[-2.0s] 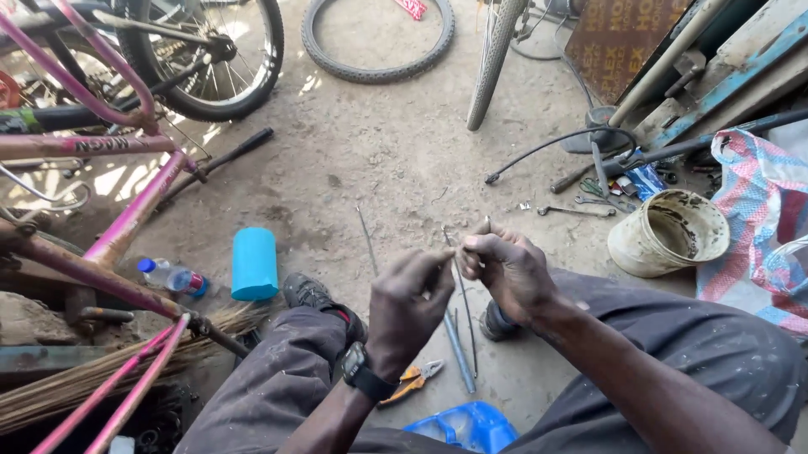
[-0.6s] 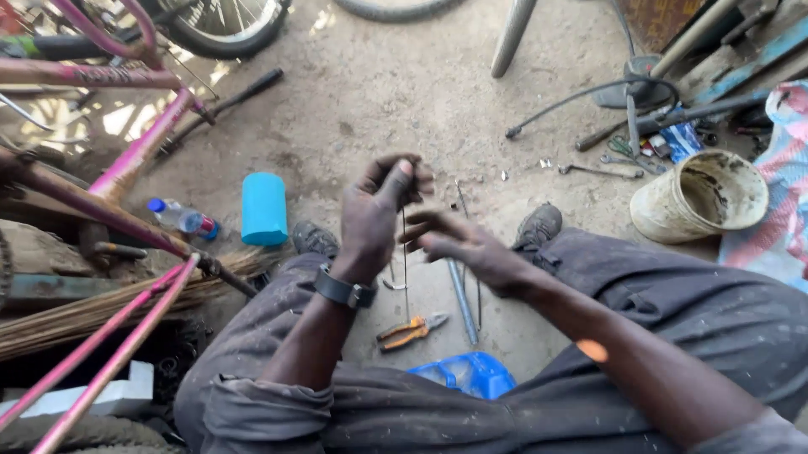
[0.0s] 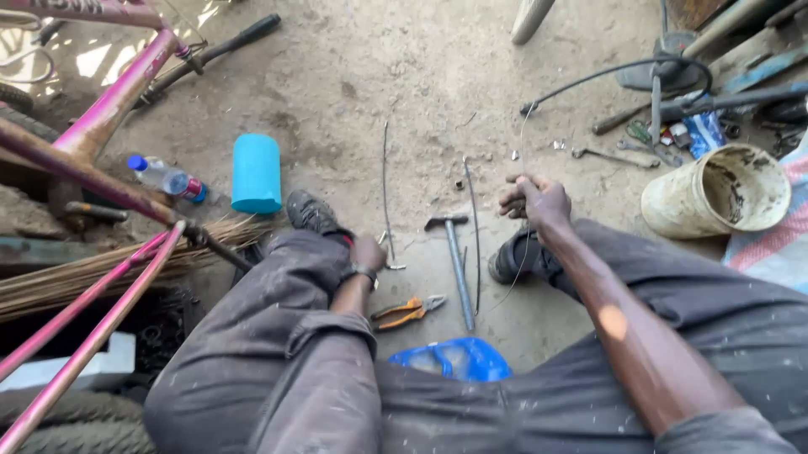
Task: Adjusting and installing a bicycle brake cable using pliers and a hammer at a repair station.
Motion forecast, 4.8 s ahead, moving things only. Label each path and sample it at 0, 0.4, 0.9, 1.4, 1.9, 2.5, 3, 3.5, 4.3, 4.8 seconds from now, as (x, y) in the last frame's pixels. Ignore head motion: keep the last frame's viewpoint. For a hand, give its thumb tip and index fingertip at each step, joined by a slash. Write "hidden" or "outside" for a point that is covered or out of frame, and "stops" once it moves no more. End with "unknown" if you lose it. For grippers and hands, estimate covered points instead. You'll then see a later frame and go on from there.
thin steel inner brake cable: (524, 208) (514, 184) (536, 219) (465, 168) (445, 237) (446, 242) (406, 179) (393, 138) (465, 139) (404, 149)
short gray cable housing: (385, 189) (385, 189) (385, 171) (431, 221) (368, 144) (381, 148) (399, 211) (442, 227) (498, 278) (485, 229)
left hand: (381, 242)/(376, 243) (388, 253)/(384, 252) (402, 234)/(392, 233) (441, 207)/(441, 205) (264, 44)/(299, 40) (281, 28)/(325, 38) (406, 73)/(435, 94) outside (409, 85)/(444, 97) (329, 38)/(346, 26)
right hand: (521, 178)/(510, 176) (507, 176)/(498, 175) (523, 184)/(520, 179) (462, 138)/(451, 147) (437, 238)/(419, 225) (435, 230)/(427, 226) (427, 216)/(416, 184) (433, 222)/(426, 209) (484, 182)/(465, 175) (463, 200)/(451, 196)

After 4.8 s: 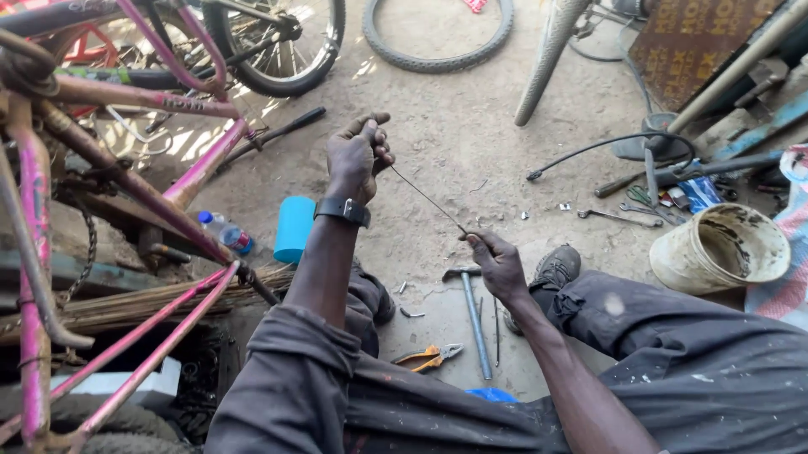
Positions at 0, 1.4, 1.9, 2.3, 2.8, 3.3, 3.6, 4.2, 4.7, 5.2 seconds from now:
thin steel inner brake cable: (423, 194) (305, 143) (452, 181) (384, 141) (298, 126) (365, 165) (363, 161) (322, 157) (320, 156) (490, 141)
short gray cable housing: (492, 265) (576, 292) (497, 260) (534, 305) (505, 190) (415, 187) stops
black cable housing with metal tip: (495, 309) (495, 309) (495, 309) (495, 309) (495, 309) (495, 309) (489, 277) (476, 224) (430, 174) (582, 130)
left hand: (371, 116)/(384, 108) (315, 155)/(330, 153) (461, 193)/(464, 192) (388, 121)/(402, 125) (343, 135)/(356, 137) (387, 169)/(393, 168) (397, 165)/(401, 167) (370, 156)/(376, 154) (370, 170)/(377, 170) (298, 190)/(287, 191)
right hand: (471, 235)/(461, 232) (613, 224)/(605, 236) (481, 224)/(469, 227) (496, 246)/(488, 247) (492, 190)/(480, 186) (496, 280)/(498, 279) (487, 289)/(494, 283) (474, 236)/(480, 232) (444, 197)/(444, 199) (539, 159)/(541, 163)

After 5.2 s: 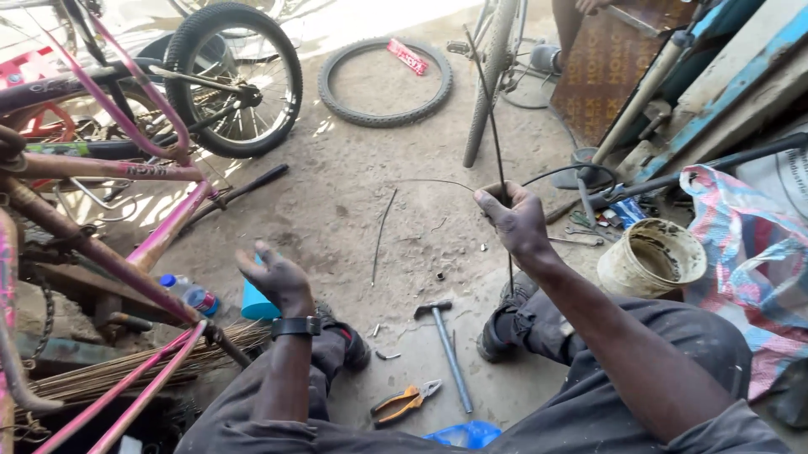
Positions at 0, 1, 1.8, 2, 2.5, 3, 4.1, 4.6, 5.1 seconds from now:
thin steel inner brake cable: (436, 180) (362, 180) (368, 207) (368, 206) (358, 205) (342, 221) (344, 235) (332, 240) (341, 235)
black cable housing with metal tip: (499, 164) (564, 207) (515, 180) (515, 179) (512, 162) (537, 215) (440, 230) (436, 233) (411, 248)
left hand: (265, 240)/(254, 242) (408, 172)/(427, 181) (436, 186)/(446, 191) (438, 187)/(449, 193) (436, 187)/(442, 194) (444, 196)/(448, 200) (396, 191)/(434, 189) (398, 200)/(430, 200) (409, 211)/(428, 213)
right hand: (478, 191)/(480, 195) (488, 210)/(476, 190) (478, 214)/(472, 204) (477, 212)/(471, 203) (471, 210)/(457, 202) (476, 221)/(459, 231) (454, 220)/(453, 215) (448, 230)/(443, 223) (443, 233)/(437, 222)

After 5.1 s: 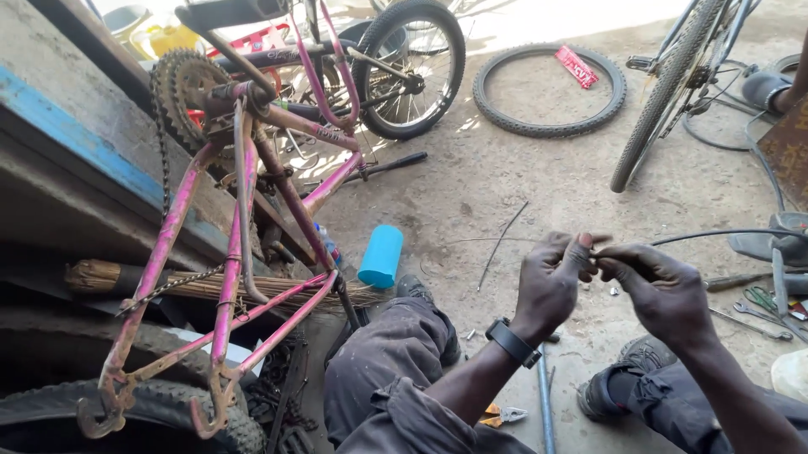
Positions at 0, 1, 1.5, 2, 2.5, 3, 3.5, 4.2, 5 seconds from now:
thin steel inner brake cable: (499, 238) (509, 246) (507, 242) (578, 244) (523, 252) (543, 251) (532, 255) (599, 257) (520, 286)
black cable housing with metal tip: (656, 280) (665, 292) (680, 289) (697, 287) (708, 299) (749, 281) (747, 307) outside (718, 341)
left hand: (582, 234)/(600, 241) (574, 237)/(596, 246) (558, 230)/(580, 233) (548, 223)/(574, 220) (604, 243)/(624, 252) (586, 234)/(610, 247) (586, 242)/(606, 253) (606, 264)/(610, 255) (593, 302)/(602, 304)
right hand: (607, 267)/(602, 253) (601, 272)/(599, 263) (602, 265)/(600, 258) (614, 259)/(614, 253) (624, 263)/(622, 261) (637, 259)/(639, 263) (632, 260)/(632, 272) (635, 273)/(633, 266) (617, 303)/(618, 316)

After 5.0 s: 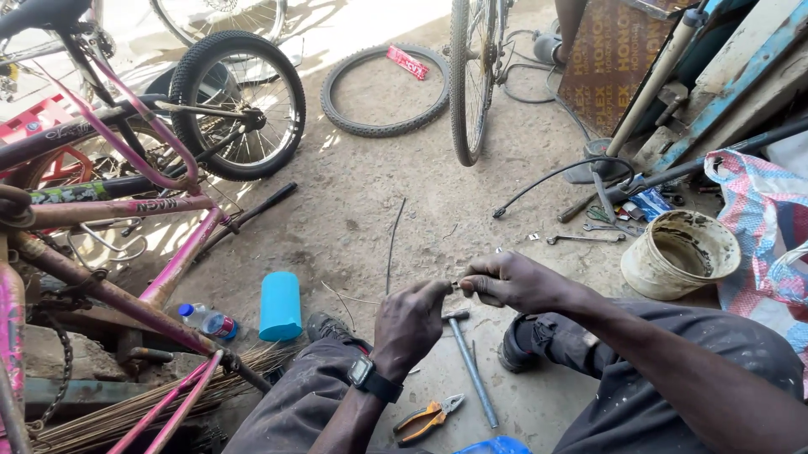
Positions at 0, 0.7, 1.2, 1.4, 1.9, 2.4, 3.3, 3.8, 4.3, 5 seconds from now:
thin steel inner brake cable: (379, 301) (383, 303) (382, 296) (395, 307) (416, 209) (440, 235) (467, 355) (468, 293) (482, 287) (544, 224)
black cable housing with metal tip: (543, 288) (522, 289) (504, 284) (498, 291) (459, 240) (417, 290) (409, 388) (381, 356) (397, 358) (361, 324)
left hand: (444, 291)/(453, 289) (432, 297)/(440, 295) (432, 291)/(438, 288) (437, 304)/(439, 303) (393, 257)/(395, 240) (422, 292)/(439, 278) (457, 367)/(462, 355) (411, 340)/(418, 327) (423, 330)/(432, 321) (376, 308)/(386, 297)
right hand: (463, 285)/(468, 296) (453, 286)/(460, 305) (449, 278)/(442, 284) (444, 288)/(441, 294) (443, 231)/(434, 230) (443, 252)/(434, 238) (474, 358)/(465, 353) (519, 276)/(513, 272) (491, 272)/(482, 275) (554, 224)/(549, 220)

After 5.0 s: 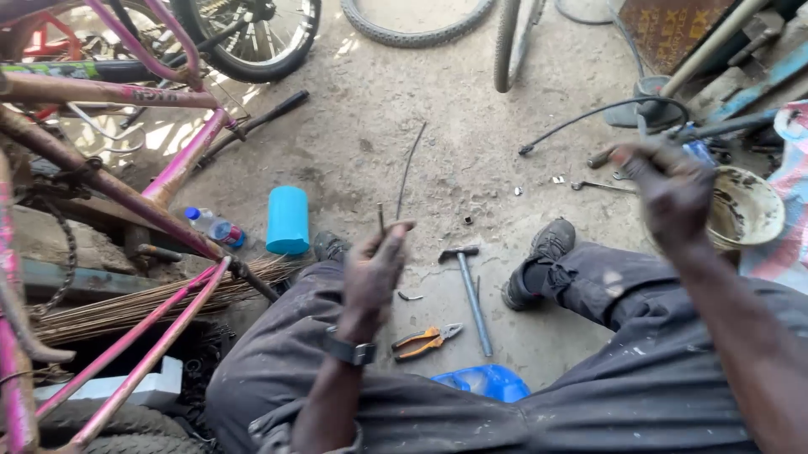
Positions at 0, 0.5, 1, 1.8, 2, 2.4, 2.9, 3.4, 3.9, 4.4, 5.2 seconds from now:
thin steel inner brake cable: (606, 158) (437, 273) (500, 236) (507, 246) (507, 255) (496, 239) (523, 321) (490, 252) (498, 253) (500, 257) (502, 312)
black cable housing with metal tip: (384, 246) (406, 254) (461, 295) (463, 309) (471, 310) (461, 287) (472, 308) (468, 294) (438, 301) (442, 303) (469, 294)
left hand: (401, 231)/(413, 221) (423, 226)/(443, 240) (485, 274)/(500, 279) (496, 285)/(507, 290) (500, 286)/(514, 293) (492, 256)/(501, 259) (486, 257)/(507, 251) (489, 266)/(502, 250) (491, 277)/(495, 247) (492, 281)/(499, 249) (491, 276)/(503, 253)
right hand: (617, 159)/(613, 153) (485, 269)/(475, 253) (523, 217)/(511, 206) (534, 217)/(516, 220) (537, 214)/(520, 223) (516, 225)/(496, 225) (503, 236)/(497, 228) (499, 240)/(493, 233) (510, 246)/(504, 245) (516, 252)/(508, 250) (505, 251)/(502, 243)

